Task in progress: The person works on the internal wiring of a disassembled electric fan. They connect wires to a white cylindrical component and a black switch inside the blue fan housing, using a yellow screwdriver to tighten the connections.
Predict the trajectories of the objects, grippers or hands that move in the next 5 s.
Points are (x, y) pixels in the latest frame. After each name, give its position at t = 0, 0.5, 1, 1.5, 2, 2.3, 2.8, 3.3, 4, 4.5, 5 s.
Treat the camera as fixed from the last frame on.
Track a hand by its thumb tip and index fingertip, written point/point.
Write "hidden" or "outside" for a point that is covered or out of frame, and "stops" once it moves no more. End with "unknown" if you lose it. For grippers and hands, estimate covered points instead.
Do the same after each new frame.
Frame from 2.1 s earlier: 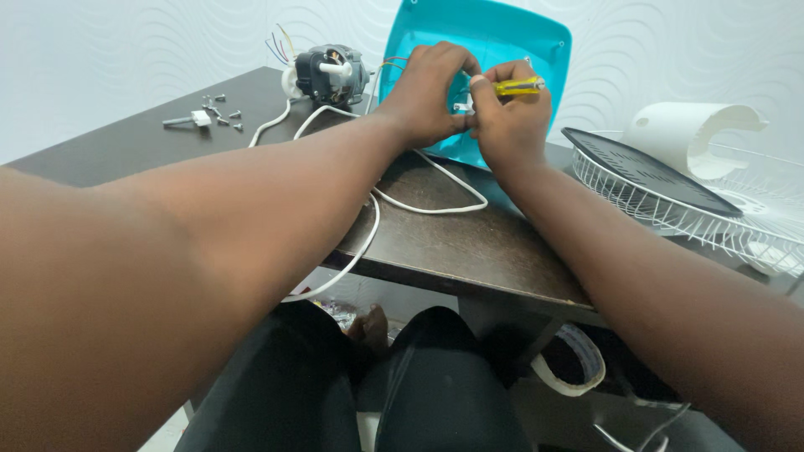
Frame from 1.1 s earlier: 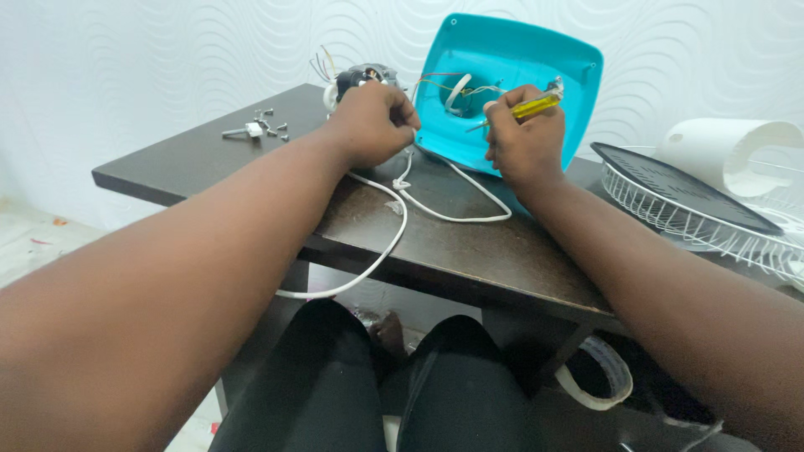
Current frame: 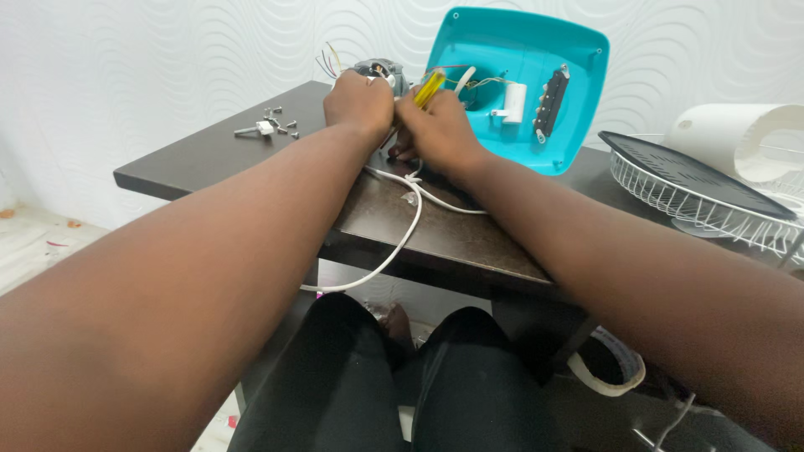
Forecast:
yellow screwdriver: (425, 93) (426, 96) (420, 100) (419, 101) (420, 102) (420, 101) (441, 88) (484, 76) (568, 117) (554, 116) (571, 116)
small metal screw: (295, 134) (295, 134) (295, 134) (295, 134) (295, 134) (301, 132) hidden hidden hidden (517, 121) (535, 128)
left hand: (374, 81)/(363, 87) (383, 84)/(378, 92) (298, 47)/(301, 49) (263, 112)/(269, 106) (285, 109)/(290, 103) (294, 132)/(296, 129) (375, 102)/(367, 98) (447, 113)/(444, 104) (443, 115)/(443, 109) (509, 119)/(506, 118) (534, 117)/(527, 102)
right hand: (396, 94)/(395, 122) (400, 96)/(397, 120) (392, 104)/(394, 117) (389, 106)/(392, 120) (390, 106)/(392, 120) (391, 104)/(392, 120) (410, 87)/(411, 113) (463, 81)/(468, 108) (527, 121)/(528, 143) (518, 126)/(524, 138) (535, 131)/(535, 128)

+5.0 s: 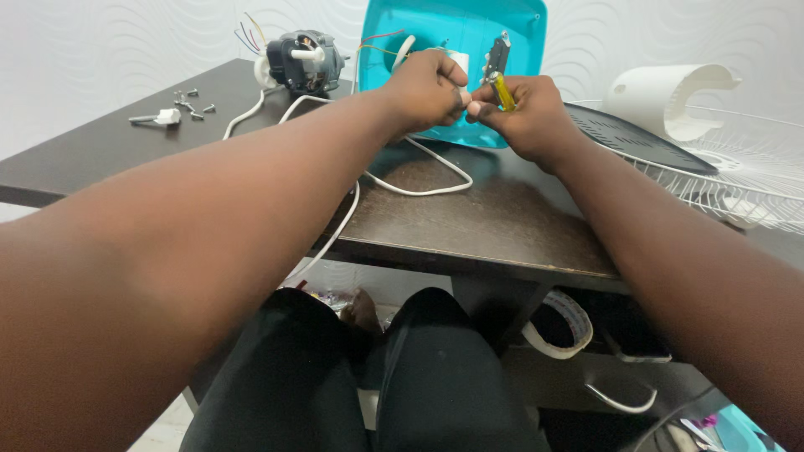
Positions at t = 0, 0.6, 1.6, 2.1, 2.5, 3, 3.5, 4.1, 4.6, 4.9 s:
yellow screwdriver: (502, 94) (519, 87) (513, 91) (511, 90) (506, 94) (504, 99) (500, 99) stops
small metal screw: (467, 107) (489, 105) hidden hidden hidden hidden hidden hidden hidden hidden
left hand: (469, 96)/(461, 81) (474, 104)/(475, 61) (479, 120)/(477, 71) (467, 113)/(478, 70) (468, 115)/(478, 70) (459, 105)/(478, 70) (455, 100)/(477, 68) stops
right hand: (469, 110)/(469, 107) (497, 110)/(500, 107) (493, 115)/(501, 114) (491, 108)/(499, 108) (492, 106)/(505, 104) (491, 108)/(506, 103) (485, 107)/(504, 114) (489, 111)/(502, 113) (487, 120)/(503, 107) (490, 115)/(497, 113)

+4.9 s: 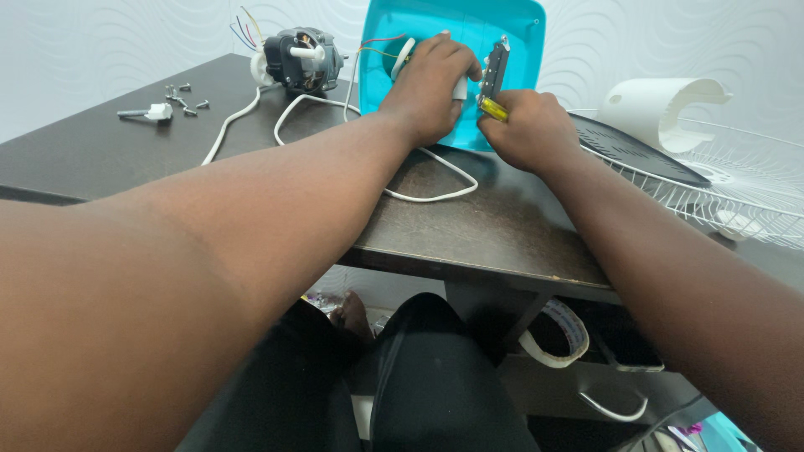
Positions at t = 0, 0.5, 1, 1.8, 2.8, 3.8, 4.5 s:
yellow screwdriver: (494, 109) (495, 110) (496, 109) (492, 109) (527, 91) (553, 104) (547, 105)
right hand: (485, 121)/(492, 118) (483, 121)/(496, 116) (482, 116)/(499, 121) (483, 119)/(492, 122) (501, 87)/(501, 123) (542, 84)/(519, 112) (520, 97)/(524, 96)

